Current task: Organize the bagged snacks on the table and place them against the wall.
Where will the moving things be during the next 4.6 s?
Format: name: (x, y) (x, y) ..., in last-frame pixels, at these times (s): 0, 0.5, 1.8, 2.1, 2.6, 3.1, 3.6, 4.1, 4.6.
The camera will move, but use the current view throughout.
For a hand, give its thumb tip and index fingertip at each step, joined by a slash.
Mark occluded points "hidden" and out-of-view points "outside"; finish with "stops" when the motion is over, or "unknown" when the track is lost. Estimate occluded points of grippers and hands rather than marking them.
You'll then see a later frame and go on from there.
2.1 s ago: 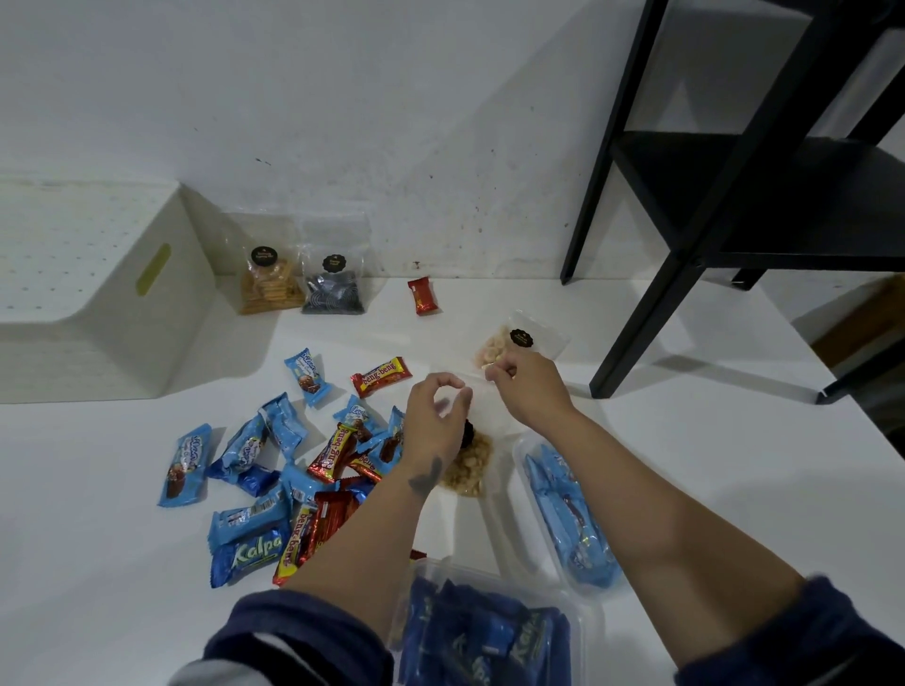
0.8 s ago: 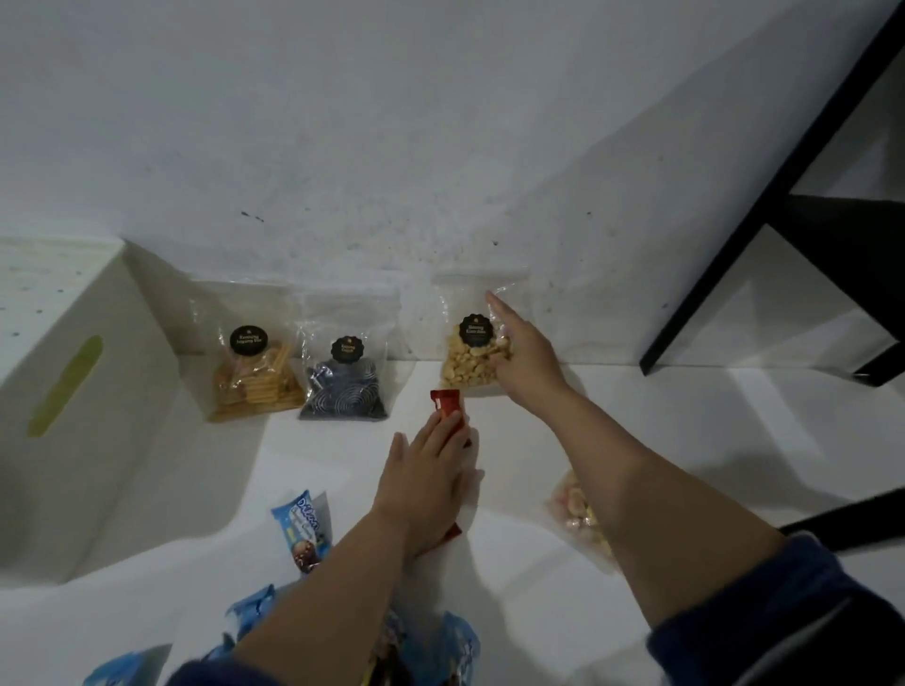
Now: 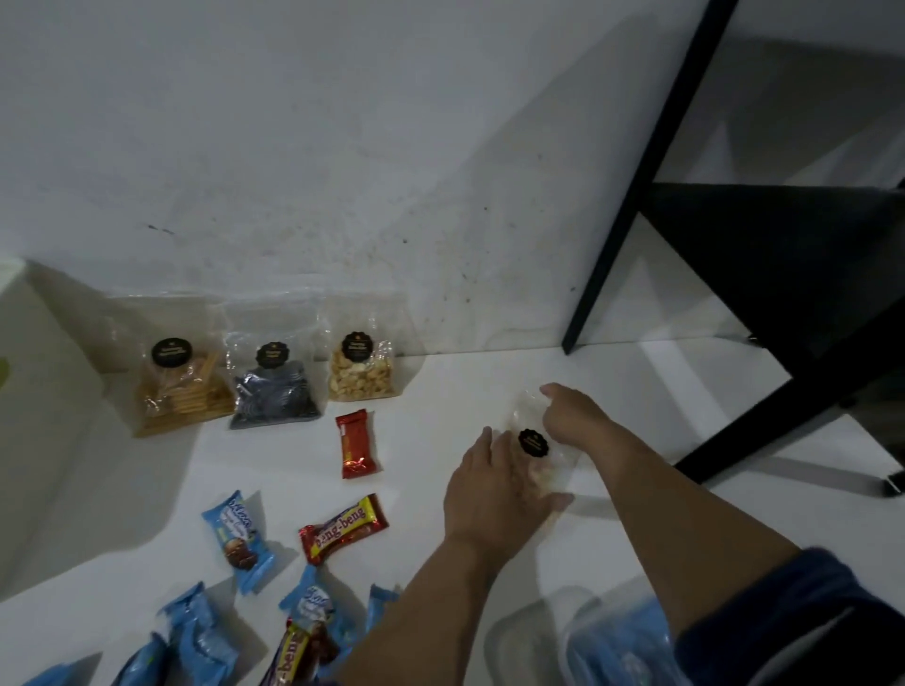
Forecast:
clear bag of pastel snacks: (539, 455) (505, 544) outside outside outside outside outside (480, 685) (490, 678)
left hand: (570, 492)/(515, 431) (530, 601)/(465, 488) outside/(423, 604) outside/(427, 609) (462, 564)/(467, 581) (462, 561)/(474, 579) (466, 561)/(479, 566) (461, 544)/(480, 561) (488, 536)/(487, 560)
right hand: (561, 412)/(542, 383) (530, 454)/(529, 455) (526, 565)/(527, 561) (525, 558)/(531, 565) (499, 575)/(499, 576) (496, 558)/(500, 586) (507, 548)/(498, 560) (540, 546)/(497, 543) (544, 561)/(520, 544)

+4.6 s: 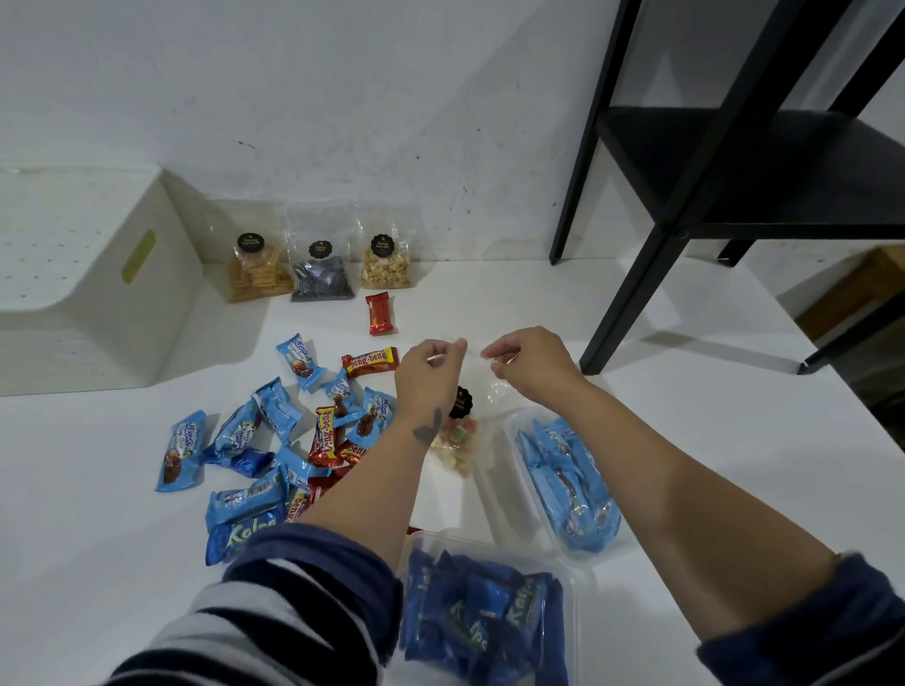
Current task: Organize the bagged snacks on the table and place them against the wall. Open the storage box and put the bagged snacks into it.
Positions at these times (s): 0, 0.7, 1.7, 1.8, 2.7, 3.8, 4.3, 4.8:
clear bag of pastel snacks: (458, 423) (464, 396) (443, 263) stops
cream perforated box lid: (57, 233) (57, 233) (57, 233) (57, 233) (57, 233) (152, 276) (110, 247) outside
left hand: (460, 336)/(460, 355) (432, 404)/(441, 355) (483, 394)/(445, 343) (482, 395)/(445, 343) (261, 441)/(275, 411) outside outside outside
right hand: (498, 360)/(484, 353) (482, 357)/(477, 330) (467, 265)/(454, 219) (465, 266)/(456, 220) (270, 452)/(313, 403) (26, 224)/(106, 199) outside/(83, 161) outside

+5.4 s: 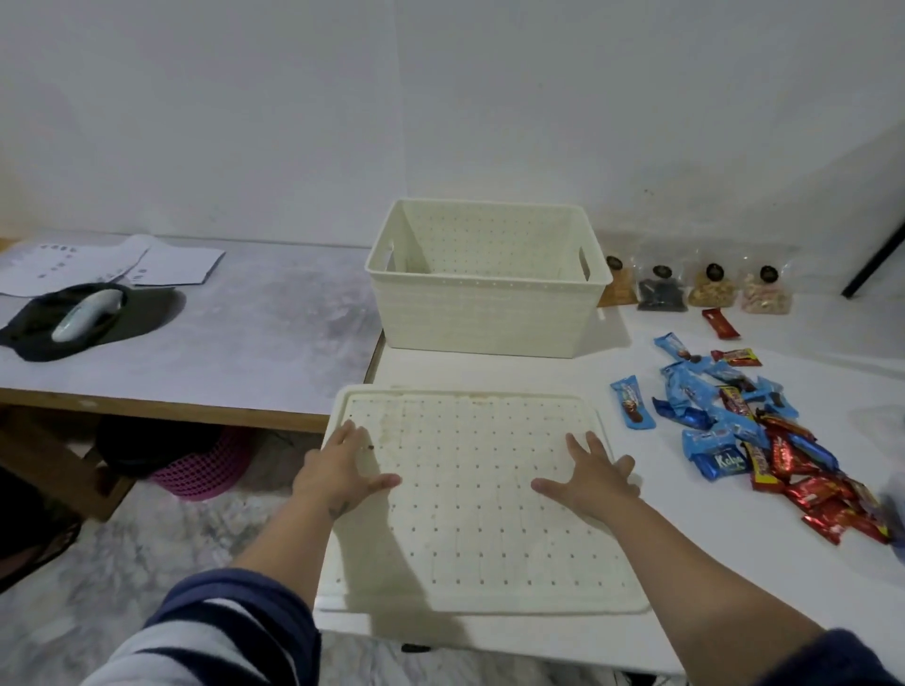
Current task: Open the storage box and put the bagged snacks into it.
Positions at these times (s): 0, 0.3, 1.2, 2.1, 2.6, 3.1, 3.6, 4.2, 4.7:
clear bag of orange crackers: (617, 280) (617, 280) (617, 280) (618, 282) (647, 212) (544, 180) (442, 255) (432, 267) (430, 258)
clear bag of dark silver snacks: (660, 286) (660, 286) (660, 286) (655, 291) (703, 218) (624, 173) (497, 255) (474, 263) (491, 271)
cream perforated box lid: (477, 495) (451, 464) (510, 386) stops
left hand: (402, 477)/(364, 428) (382, 438)/(353, 399) (601, 367)/(589, 353) (614, 293)/(599, 267) (640, 219)/(630, 183) (544, 188)/(527, 147) (439, 265)/(433, 233) (420, 268)/(423, 241) (510, 233)/(510, 223)
right hand: (531, 479)/(571, 431) (501, 447)/(541, 408) (670, 389)/(681, 379) (678, 285)/(672, 262) (728, 214)/(727, 180) (650, 168)/(648, 125) (524, 248)/(512, 221) (490, 262)/(482, 241) (562, 208)/(556, 198)

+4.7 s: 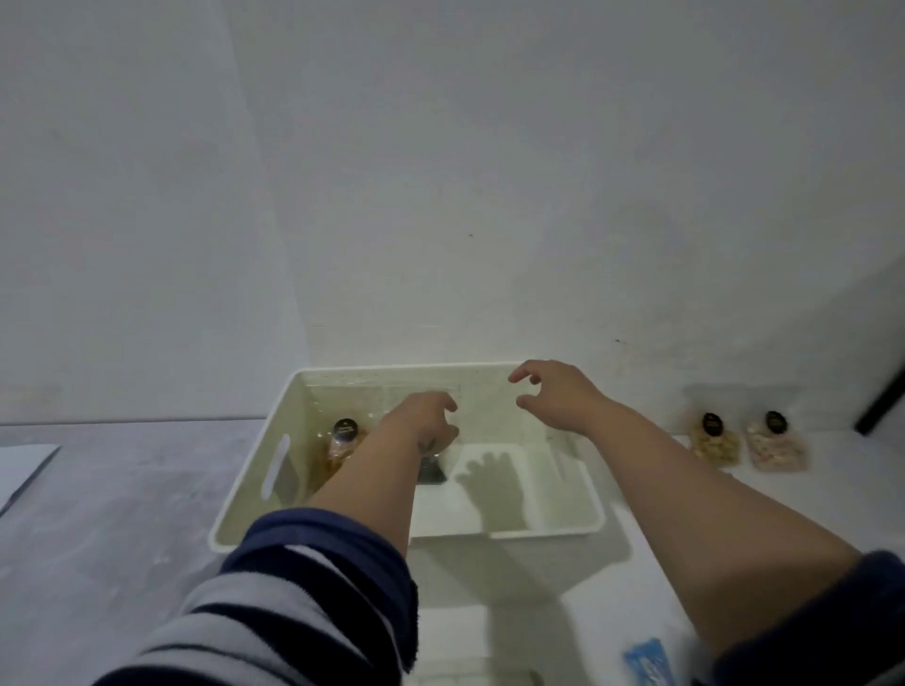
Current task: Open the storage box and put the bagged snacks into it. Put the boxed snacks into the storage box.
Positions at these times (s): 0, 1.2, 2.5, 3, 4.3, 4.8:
clear bag of small yellow snacks: (714, 438) (721, 437) (458, 410) (453, 441) (475, 458) (475, 458)
clear bag of pastel snacks: (776, 440) (763, 442) (535, 392) (494, 433) (511, 438) (511, 438)
left hand: (452, 427)/(452, 404) (709, 452)/(703, 407) (451, 426)/(438, 368) (423, 454)/(434, 398) (743, 522)/(702, 478) outside
right hand: (519, 397)/(510, 376) (812, 445)/(787, 415) (570, 383)/(550, 352) (517, 428)/(505, 403) (824, 533)/(797, 498) outside

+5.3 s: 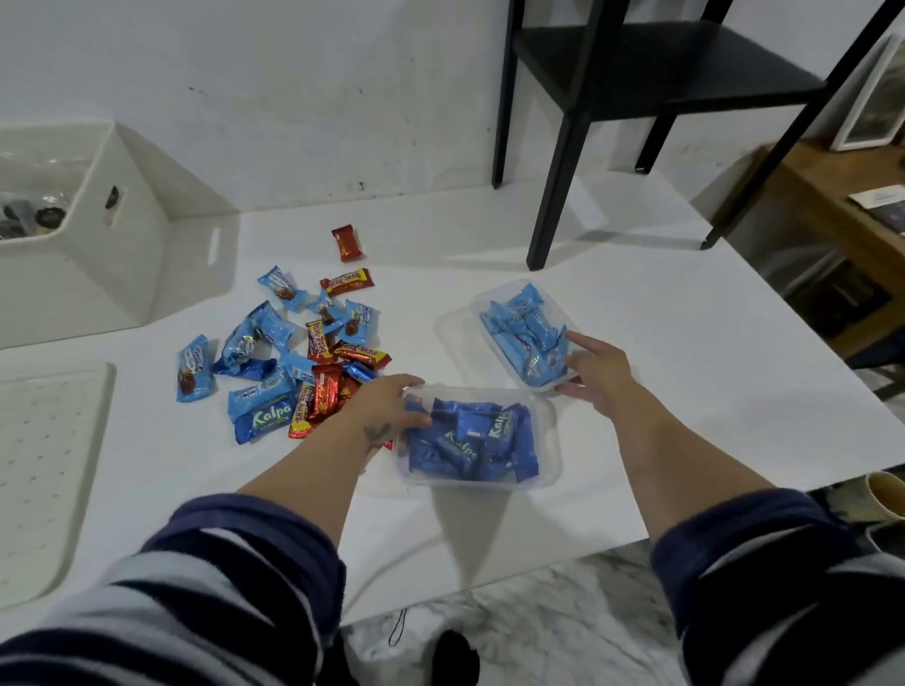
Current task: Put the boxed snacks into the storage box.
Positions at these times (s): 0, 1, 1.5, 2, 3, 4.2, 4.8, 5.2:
clear tub of light blue snacks: (527, 337) (487, 382) (488, 431) (483, 440) outside outside (25, 240) (59, 241)
clear tub of dark blue Kalpa snacks: (472, 438) (485, 460) (532, 485) (545, 497) outside outside hidden hidden
left hand: (428, 421)/(419, 382) (405, 413)/(395, 420) (477, 444)/(403, 451) (453, 451)/(395, 441) outside outside (13, 257)/(19, 220) (44, 255)/(47, 220)
right hand: (568, 365)/(563, 338) (548, 378)/(532, 348) (536, 402)/(508, 376) (498, 417)/(474, 364) outside outside/(17, 193) (21, 202)/(23, 169) (44, 218)/(62, 185)

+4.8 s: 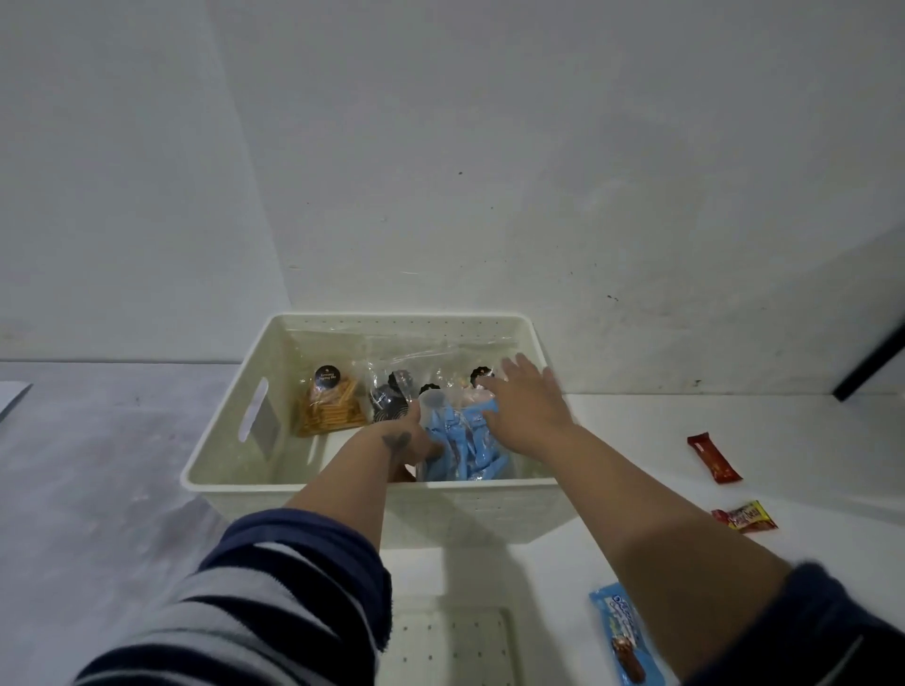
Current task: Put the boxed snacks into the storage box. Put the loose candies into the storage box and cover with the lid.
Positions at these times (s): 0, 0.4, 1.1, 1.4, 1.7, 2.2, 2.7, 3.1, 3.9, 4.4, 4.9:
clear tub of light blue snacks: (464, 440) (485, 441) (492, 431) stops
handful of blue-wrapped candies: outside outside outside outside outside (701, 652) (668, 634) (653, 593) (356, 357) (314, 450) (314, 450)
handful of red-wrapped candies: outside outside outside outside outside (802, 669) (780, 640) (775, 594) (443, 357) (365, 439) (365, 439)
left hand: (438, 452)/(426, 401) (459, 450)/(445, 403) (682, 453)/(690, 435) outside/(747, 601) outside/(731, 631) outside/(717, 620) outside/(675, 650) (688, 648)/(668, 614) (364, 397)/(361, 373) (343, 424)/(337, 392) (521, 394)/(521, 374)
right hand: (485, 407)/(479, 368) (493, 422)/(497, 382) (706, 515)/(683, 480) outside/(796, 630) outside outside/(786, 649) (790, 682)/(782, 642) (810, 634)/(798, 602) (422, 354)/(422, 338) (374, 395)/(367, 392) (561, 392)/(547, 382)

